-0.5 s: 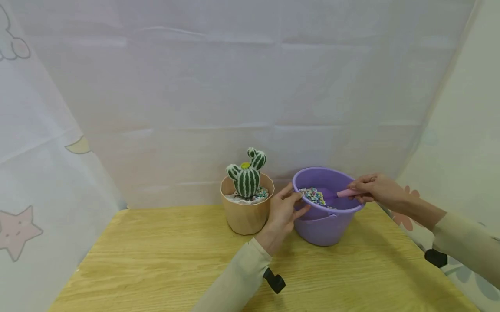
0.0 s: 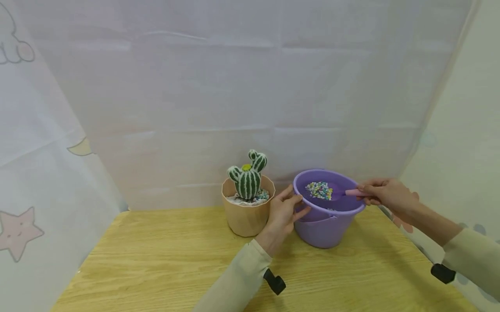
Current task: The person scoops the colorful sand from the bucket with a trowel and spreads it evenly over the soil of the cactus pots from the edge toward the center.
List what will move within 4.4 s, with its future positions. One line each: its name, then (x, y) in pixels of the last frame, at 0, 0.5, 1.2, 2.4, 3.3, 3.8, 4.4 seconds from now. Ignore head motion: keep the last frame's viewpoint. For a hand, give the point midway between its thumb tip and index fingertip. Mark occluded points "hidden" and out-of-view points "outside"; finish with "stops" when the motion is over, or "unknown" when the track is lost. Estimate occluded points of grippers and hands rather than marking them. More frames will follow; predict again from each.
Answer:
purple trowel with pink handle: (336, 192) (338, 194) (333, 201) (331, 199) (340, 191) (339, 191) (326, 187)
left hand: (292, 189) (292, 189) (291, 189) (291, 190) (291, 190) (291, 192) (276, 200)
right hand: (352, 187) (349, 188) (331, 197) (340, 191) (355, 189) (353, 187) (342, 185)

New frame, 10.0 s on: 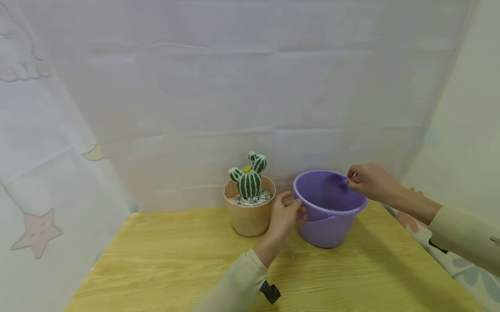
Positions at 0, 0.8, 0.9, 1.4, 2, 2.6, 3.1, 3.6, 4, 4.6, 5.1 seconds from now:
purple trowel with pink handle: (338, 182) (335, 198) (334, 198) (337, 200) (335, 200) (330, 201) (325, 201) (323, 202) (325, 203) (334, 203) (334, 198)
right hand: (340, 182) (333, 193) (332, 193) (332, 194) (333, 193) (325, 198) (324, 194) (327, 194) (333, 194) (347, 196) (347, 195)

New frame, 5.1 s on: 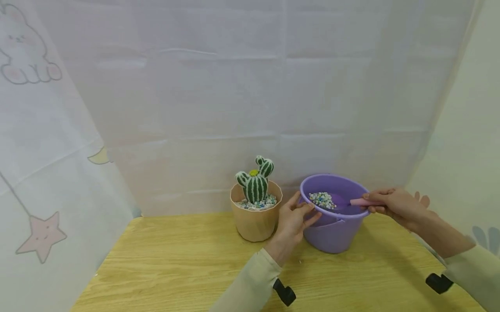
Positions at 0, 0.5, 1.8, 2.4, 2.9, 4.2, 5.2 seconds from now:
purple trowel with pink handle: (342, 202) (343, 194) (348, 192) (348, 193) (345, 193) (324, 190) (308, 190)
left hand: (300, 198) (300, 197) (302, 196) (296, 201) (282, 203) (225, 193) (229, 195)
right hand: (356, 198) (356, 192) (361, 190) (361, 191) (358, 192) (338, 190) (320, 187)

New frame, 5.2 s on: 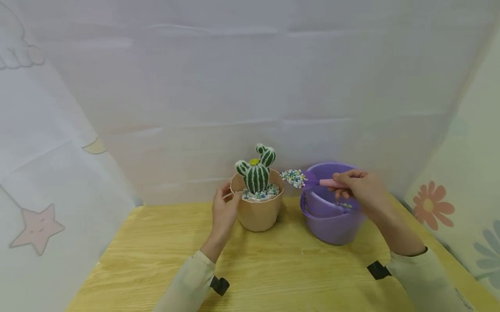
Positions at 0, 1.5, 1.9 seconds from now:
purple trowel with pink handle: (312, 181) (292, 168) (288, 167)
right hand: (325, 178) (301, 162) (295, 161)

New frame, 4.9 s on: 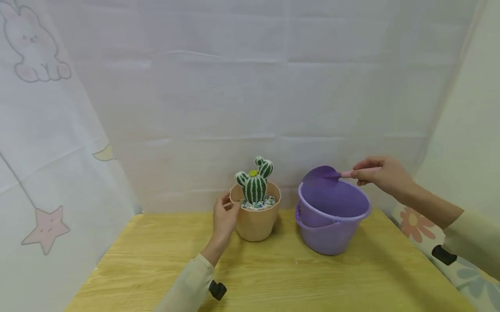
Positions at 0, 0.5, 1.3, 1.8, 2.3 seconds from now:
purple trowel with pink handle: (333, 176) (345, 189) (334, 200) (329, 205) (328, 207)
right hand: (344, 174) (355, 188) (336, 197) (329, 201) (326, 202)

